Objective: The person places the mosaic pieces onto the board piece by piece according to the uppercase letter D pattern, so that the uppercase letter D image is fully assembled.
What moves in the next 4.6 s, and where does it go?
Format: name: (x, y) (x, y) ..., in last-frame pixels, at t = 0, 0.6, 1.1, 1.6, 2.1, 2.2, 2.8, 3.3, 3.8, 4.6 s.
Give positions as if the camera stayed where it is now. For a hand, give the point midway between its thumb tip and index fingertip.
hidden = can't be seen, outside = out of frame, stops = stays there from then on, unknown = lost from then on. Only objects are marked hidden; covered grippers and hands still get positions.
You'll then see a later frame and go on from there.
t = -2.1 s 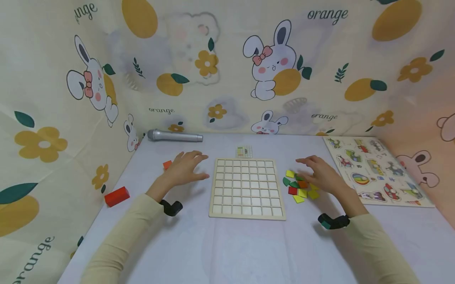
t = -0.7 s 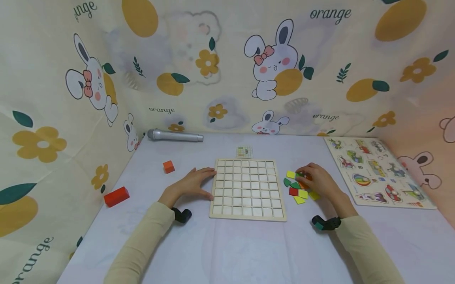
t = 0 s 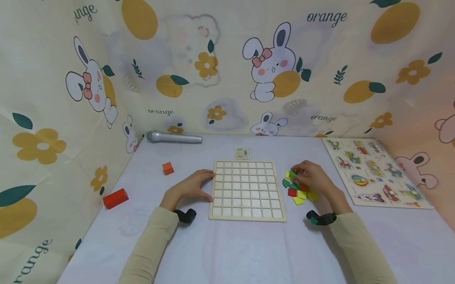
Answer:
light green square tile: (292, 174) (260, 169) (237, 169) (228, 170) stops
right hand: (295, 174) (263, 170) (240, 169) (231, 171) (231, 172) (231, 172) (233, 168) (251, 165) (290, 165) (321, 174)

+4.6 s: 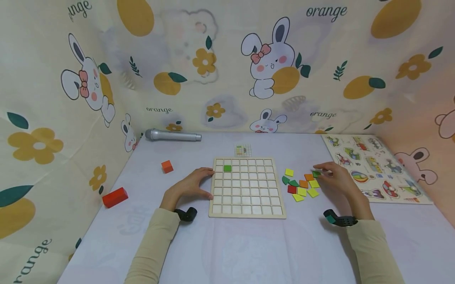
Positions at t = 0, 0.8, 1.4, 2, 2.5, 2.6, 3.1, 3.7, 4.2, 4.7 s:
light green square tile: (316, 174) (315, 172) (294, 163) (265, 161) (245, 163) (242, 164) (236, 168) stops
right hand: (320, 171) (319, 171) (298, 163) (269, 162) (249, 164) (246, 165) (241, 169) (240, 170) (248, 163) (271, 160)

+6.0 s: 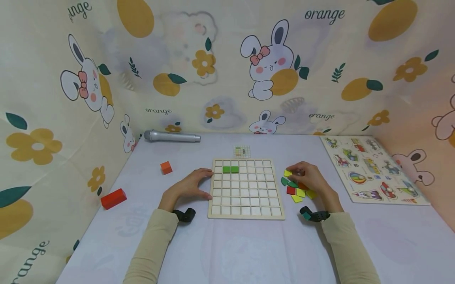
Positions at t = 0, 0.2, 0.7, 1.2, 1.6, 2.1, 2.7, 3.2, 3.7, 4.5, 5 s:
yellow mosaic tile: (288, 173) (287, 171) (271, 167) (250, 167) (242, 170) stops
dark green quarter-circle tile: (284, 181) (284, 181) (284, 181) (284, 181) (284, 181) (284, 181) (284, 181) (284, 181) (284, 181) (284, 180) (280, 172)
right hand: (291, 173) (290, 172) (275, 167) (254, 168) (247, 170) (247, 170) (253, 167) (274, 172) (286, 177) (288, 180) (281, 171)

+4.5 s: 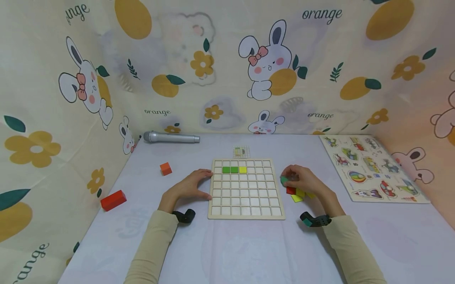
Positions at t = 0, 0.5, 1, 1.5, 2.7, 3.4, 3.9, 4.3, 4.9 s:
dark green quarter-circle tile: (284, 180) (279, 172) (260, 171) (252, 176) stops
red square tile: (291, 191) (291, 191) (291, 191) (291, 191) (291, 191) (291, 191) (289, 188) (290, 187) (265, 180)
right hand: (288, 180) (281, 170) (265, 170) (256, 174) (274, 170) (291, 184) (291, 189) (292, 188) (268, 181)

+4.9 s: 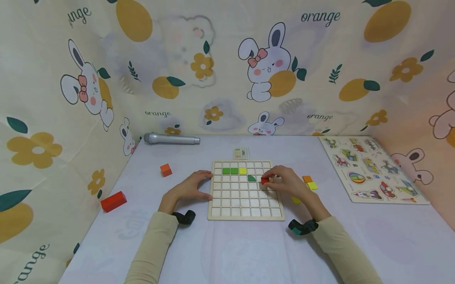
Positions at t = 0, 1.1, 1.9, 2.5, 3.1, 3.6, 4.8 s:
red square tile: (265, 181) (252, 186) stops
dark green quarter-circle tile: (290, 182) (290, 182) (290, 182) (290, 181) (289, 181) (264, 188) (253, 194)
right hand: (268, 181) (256, 187) (287, 172) (293, 181) (291, 181) (268, 189) (258, 194)

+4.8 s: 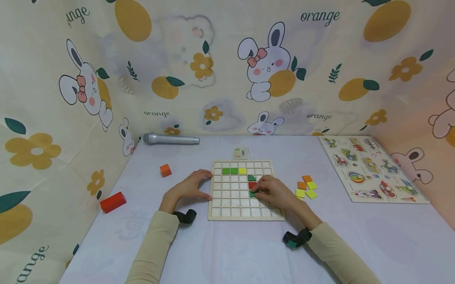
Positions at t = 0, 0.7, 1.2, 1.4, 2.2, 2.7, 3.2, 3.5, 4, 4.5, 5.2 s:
yellow quarter-circle tile: (296, 199) (296, 199) (296, 199) (295, 198) (296, 198) (280, 193) (257, 197) (249, 201) (245, 205) (243, 202) (245, 202)
right hand: (258, 194) (281, 185) (294, 193) (297, 198) (298, 200) (284, 194) (261, 198) (253, 203) (250, 207) (249, 205) (267, 194)

